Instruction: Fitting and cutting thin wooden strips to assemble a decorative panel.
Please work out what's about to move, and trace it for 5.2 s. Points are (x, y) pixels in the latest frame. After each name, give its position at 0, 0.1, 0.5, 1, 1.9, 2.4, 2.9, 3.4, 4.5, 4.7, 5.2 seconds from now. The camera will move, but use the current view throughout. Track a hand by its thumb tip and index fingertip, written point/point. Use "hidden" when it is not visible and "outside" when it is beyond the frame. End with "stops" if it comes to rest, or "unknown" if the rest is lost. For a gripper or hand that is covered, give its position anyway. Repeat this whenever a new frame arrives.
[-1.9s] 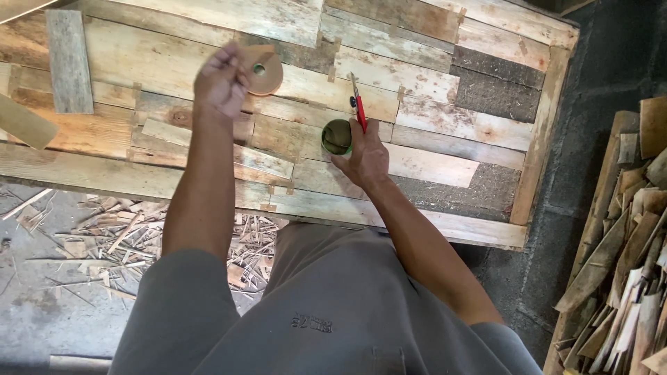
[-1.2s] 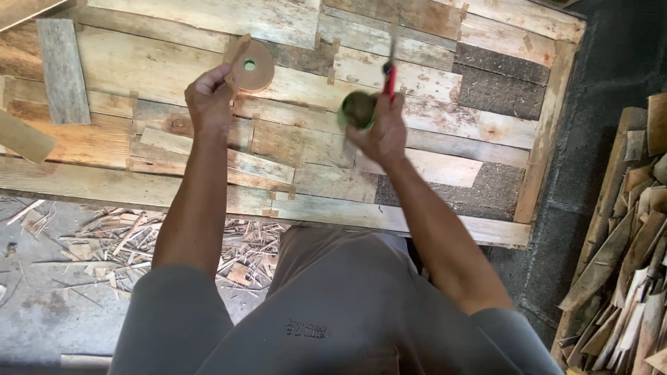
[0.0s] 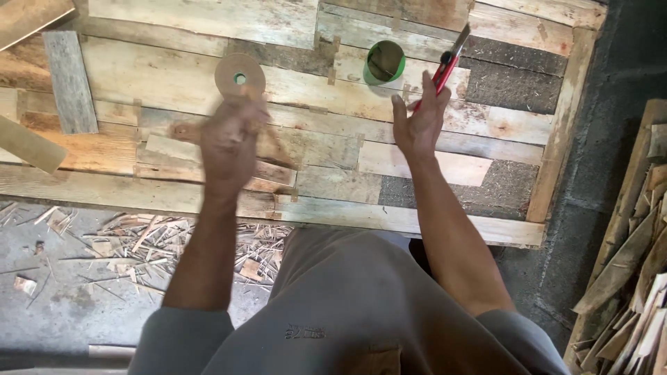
red utility knife: (445, 69) (437, 88) (384, 154) (365, 165) (352, 159) (348, 160) (377, 166) (371, 167) (356, 166) (355, 165) (348, 162)
left hand: (257, 113)/(266, 124) (304, 140)/(306, 126) (339, 148)/(334, 145) (333, 152)/(339, 135) (330, 154)/(340, 137) (333, 153)/(346, 136) (335, 145)/(338, 139) (327, 143)/(329, 133) (332, 154)/(338, 137) stops
right hand: (395, 99)/(428, 72) (406, 116)/(419, 91) (392, 181)/(389, 173) (388, 181)/(376, 163) (382, 177)/(363, 156) (370, 179)/(361, 156) (394, 189)/(390, 164) (394, 190)/(385, 164) (384, 187)/(370, 162) (384, 186)/(370, 161) (375, 182)/(362, 158)

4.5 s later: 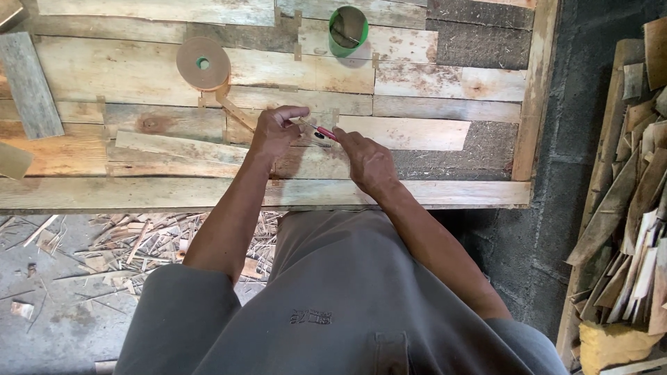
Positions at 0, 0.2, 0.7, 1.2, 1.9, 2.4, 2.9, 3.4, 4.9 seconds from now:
right hand: (356, 152)/(338, 128) (356, 152)/(339, 128) (348, 150)/(332, 127) (358, 156)/(349, 131) (354, 152)/(341, 129) (349, 149)/(332, 127) (347, 148)/(330, 126) (342, 152)/(331, 131) (351, 151)/(336, 128)

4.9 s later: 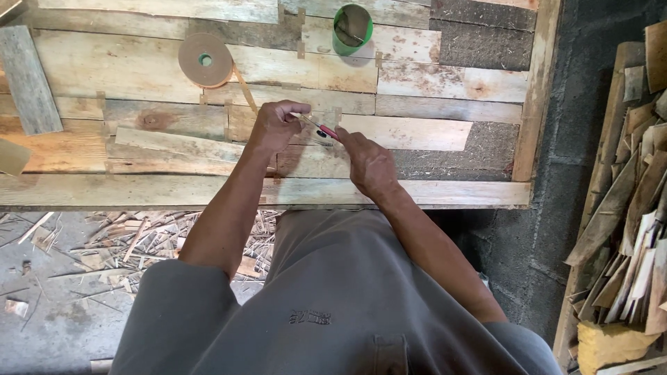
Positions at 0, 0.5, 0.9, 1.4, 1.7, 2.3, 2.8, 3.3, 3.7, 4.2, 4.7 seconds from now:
red utility knife: (327, 131) (326, 131) (324, 130) (323, 136) (330, 135) (326, 130) (320, 129) (317, 130) (316, 130) (314, 128) (335, 141)
right hand: (354, 151)/(340, 128) (356, 150)/(340, 127) (352, 150)/(338, 126) (347, 154)/(338, 131) (353, 155)/(344, 132) (351, 151)/(339, 125) (349, 150)/(334, 124) (345, 149)/(332, 125) (342, 150)/(330, 126) (340, 150)/(329, 124) (355, 152)/(350, 149)

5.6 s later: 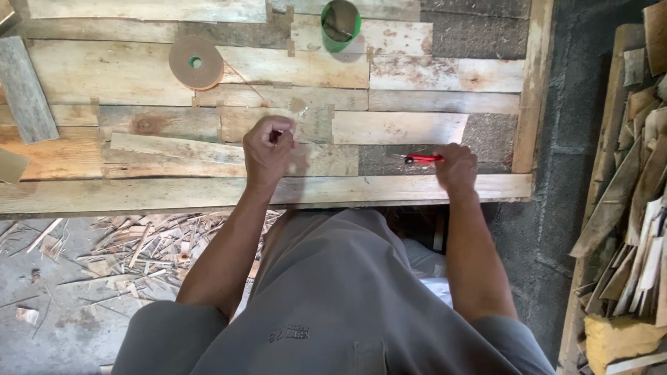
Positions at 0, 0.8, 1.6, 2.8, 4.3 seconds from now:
red utility knife: (421, 159) (405, 160) stops
small piece of brown tape: (289, 133) (355, 95) (332, 24) (342, 26) (356, 59)
left hand: (291, 132)/(292, 131) (358, 96)/(353, 79) (331, 26)/(326, 12) (330, 22)/(316, 23) (347, 62)/(345, 60)
right hand: (433, 163)/(433, 156) (361, 105)/(359, 99) (341, 25)/(339, 21) (355, 25)/(366, 12) (364, 62)/(363, 63)

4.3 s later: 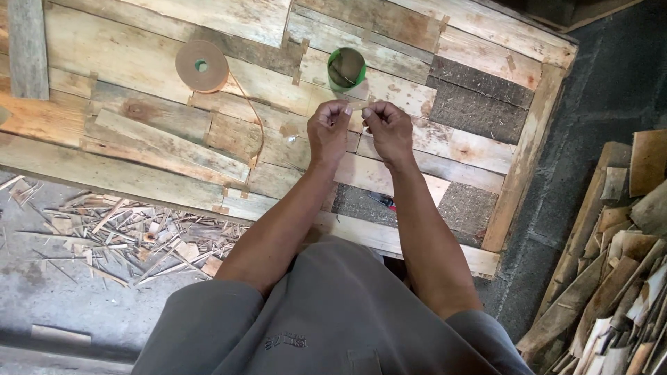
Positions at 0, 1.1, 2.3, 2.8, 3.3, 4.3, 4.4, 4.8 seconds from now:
small piece of brown tape: (357, 106) (367, 141) (366, 144) (364, 140) (363, 142) (360, 144) stops
left hand: (349, 108)/(347, 105) (350, 184)/(357, 164) (358, 179)/(364, 157) (357, 179)/(363, 157) (362, 176)/(355, 143) (356, 163)/(355, 134) stops
right hand: (364, 112)/(364, 111) (371, 141)/(374, 139) (367, 139)/(376, 137) (365, 136)/(379, 136) (364, 138)/(381, 133) (359, 148)/(378, 130) (360, 146)/(378, 128) (363, 134)/(378, 128)

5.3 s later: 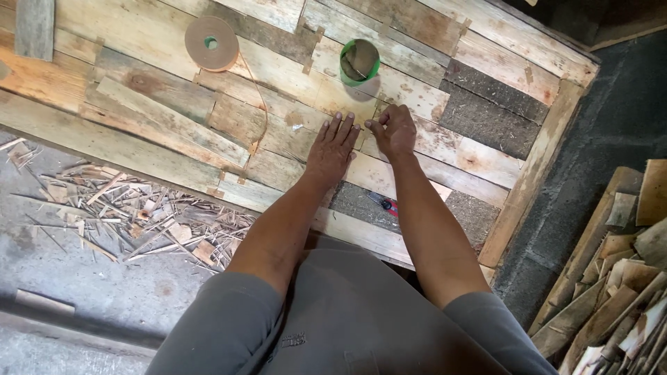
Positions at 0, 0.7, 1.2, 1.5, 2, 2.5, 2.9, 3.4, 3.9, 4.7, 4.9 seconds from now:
small piece of brown tape: hidden hidden hidden hidden hidden (272, 111) (294, 134) (306, 116) (353, 73) (361, 55) (363, 57)
left hand: (354, 154)/(357, 123) (351, 153)/(354, 123) (348, 151)/(352, 122) (309, 130)/(304, 102) (290, 132)/(284, 117) (272, 111)/(270, 103) (286, 130)/(287, 130) (302, 112)/(303, 110) (323, 81)/(318, 64) (359, 45)/(335, 42) (360, 48)/(335, 40)
right hand: (366, 123)/(383, 122) (370, 137)/(378, 125) (382, 165)/(382, 160) (380, 185)/(382, 180) (358, 189)/(362, 183) (339, 177)/(342, 170) (299, 140)/(302, 131) (308, 113)/(310, 113) (360, 78)/(359, 77) (364, 54)/(383, 47) (368, 60)/(388, 53)

